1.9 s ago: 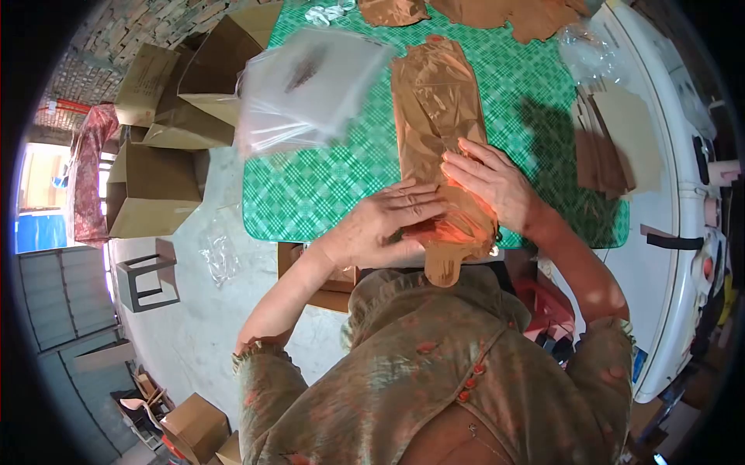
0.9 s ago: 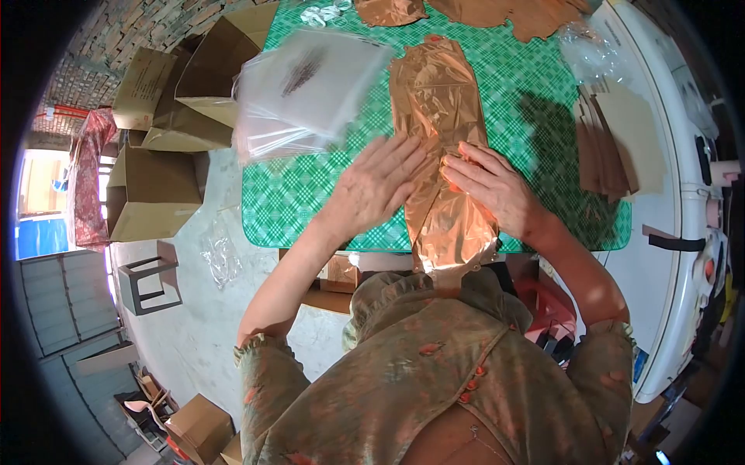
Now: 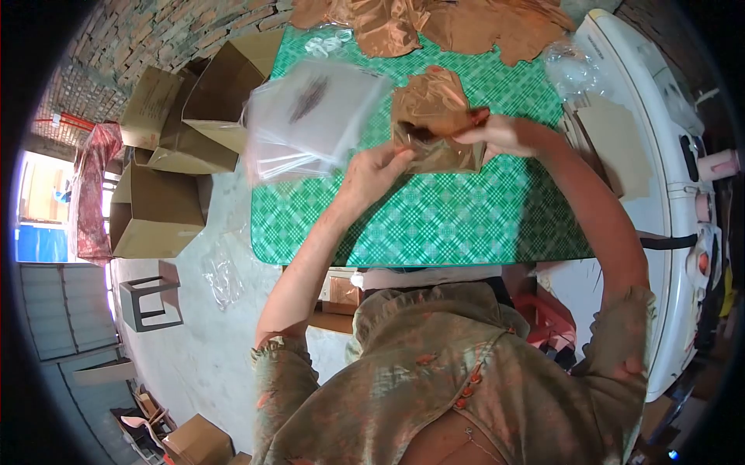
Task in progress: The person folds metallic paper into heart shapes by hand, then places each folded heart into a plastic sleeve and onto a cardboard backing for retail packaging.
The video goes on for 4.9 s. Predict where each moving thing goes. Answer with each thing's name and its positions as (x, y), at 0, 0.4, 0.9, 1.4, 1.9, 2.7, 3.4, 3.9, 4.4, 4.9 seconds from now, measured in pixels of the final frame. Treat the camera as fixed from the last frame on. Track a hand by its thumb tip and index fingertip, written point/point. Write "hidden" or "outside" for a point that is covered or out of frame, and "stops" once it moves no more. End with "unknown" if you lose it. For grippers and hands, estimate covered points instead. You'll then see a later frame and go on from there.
copper metallic foil sheet: (436, 126) (435, 112) stops
left hand: (408, 156)/(407, 155) (398, 144)/(394, 133) (397, 154)/(387, 154) (393, 154)/(387, 156) (396, 152)/(386, 152) (445, 161)/(440, 118) (445, 157)/(439, 121) (446, 161)/(444, 125) (446, 159)/(447, 130) (442, 155)/(446, 129)
right hand: (455, 140)/(445, 140) (446, 119)/(437, 126) (446, 118)/(439, 127) (442, 115)/(440, 125) (439, 113)/(439, 123) (439, 111)/(433, 124) (470, 128)/(473, 122) (463, 118)/(467, 135) (468, 116)/(480, 118) (454, 199)/(453, 157)

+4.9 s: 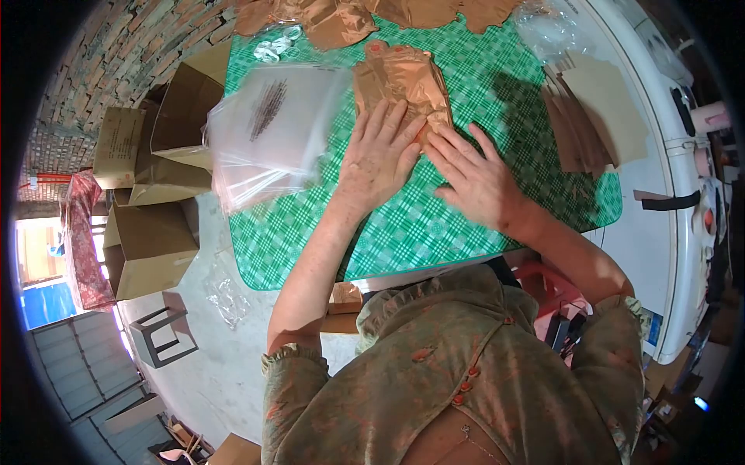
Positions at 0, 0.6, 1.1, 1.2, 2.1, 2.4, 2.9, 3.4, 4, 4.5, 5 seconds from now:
left hand: (418, 147)/(419, 116) (417, 140)/(417, 103) (417, 126)/(416, 92) (418, 127)/(416, 92) (418, 126)/(410, 85) (419, 125)/(411, 85) (419, 124)/(412, 86) (419, 124)/(416, 89) (420, 125)/(418, 92) unknown
right hand: (440, 192)/(431, 147) (436, 197)/(442, 142) (454, 152)/(454, 112) (460, 117)/(455, 86) (439, 109)/(422, 82) (423, 131)/(408, 87) (425, 119)/(407, 83) (441, 120)/(423, 101) (452, 120)/(433, 101) (461, 101)/(449, 84) (439, 156)/(430, 121)

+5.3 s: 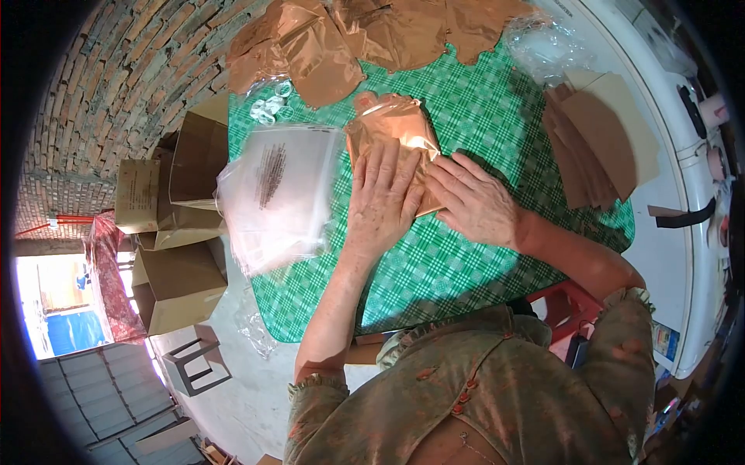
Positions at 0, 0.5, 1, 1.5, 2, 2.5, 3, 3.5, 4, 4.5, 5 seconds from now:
copper metallic foil sheet: (397, 155) (395, 157) (397, 160) (402, 155) (397, 156) (411, 163) (448, 264) (456, 260) (457, 254) stops
right hand: (441, 216)/(433, 179) (435, 172)/(425, 139) (398, 119)/(400, 95) (381, 113)/(393, 99) (402, 138)/(415, 135) (437, 176)/(435, 158) (492, 268)/(476, 263) (496, 264)/(483, 247) (444, 259)/(445, 197) (469, 227)/(475, 177) (479, 197)/(472, 183)

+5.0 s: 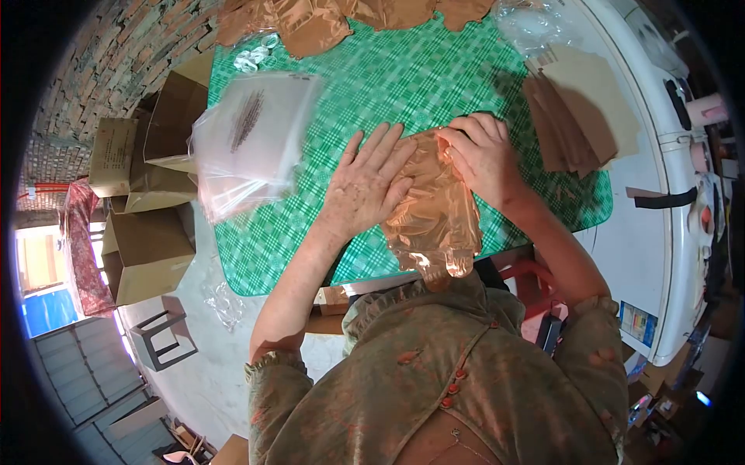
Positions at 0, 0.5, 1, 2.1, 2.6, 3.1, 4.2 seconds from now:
copper metallic foil sheet: (430, 199) (426, 206) (430, 210) (426, 219) stops
left hand: (408, 181)/(410, 141) (407, 183)/(414, 144) (412, 189)/(416, 147) (418, 198)/(427, 159) stops
right hand: (455, 146)/(448, 130) (487, 225)/(469, 189) (477, 257)/(472, 214) (469, 256)/(461, 240) (469, 247)/(454, 234) (468, 241)/(444, 231) (460, 240)/(441, 225)

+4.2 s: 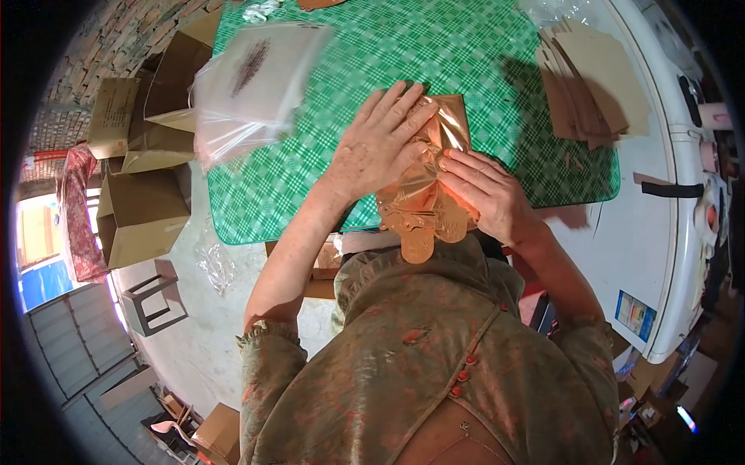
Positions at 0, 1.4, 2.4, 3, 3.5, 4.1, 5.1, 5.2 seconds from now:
copper metallic foil sheet: (425, 169) (417, 143) (413, 142) (409, 155) (407, 151) (406, 147) (407, 142) (408, 141)
left hand: (423, 143)/(435, 102) (388, 202)/(390, 180) (385, 175)/(374, 176) (378, 214)/(384, 195) (386, 208)/(379, 195) (384, 186)/(374, 184) (432, 213)/(432, 152) unknown
right hand: (463, 193)/(444, 174) (469, 182)/(469, 168) (460, 161)/(472, 164) (469, 186)/(462, 169) (464, 178)/(464, 168) (458, 161)/(464, 161) (454, 156)/(461, 145) (459, 155)/(469, 131)

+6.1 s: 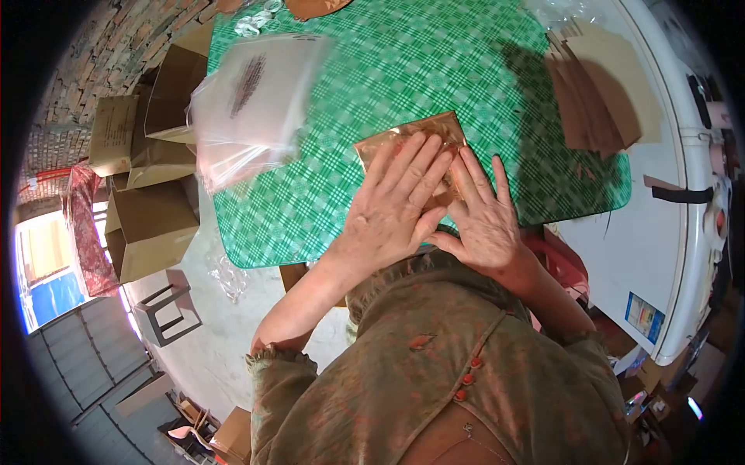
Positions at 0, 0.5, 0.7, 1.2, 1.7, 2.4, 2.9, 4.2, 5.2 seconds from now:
left hand: (439, 211)/(447, 151) (451, 201)/(447, 142) (450, 201)/(446, 146) (449, 196)/(447, 145) (441, 198)/(445, 147) (430, 182)/(406, 129) (415, 178)/(386, 118) (406, 176)/(404, 159) (392, 171)/(392, 161)
right hand: (430, 238)/(436, 181) (453, 214)/(454, 158) (450, 197)/(443, 138) (442, 174)/(443, 118) (417, 219)/(421, 136) (405, 153)/(405, 106) (416, 146)/(413, 99) (433, 137)/(427, 98) (604, 40)/(600, 32)

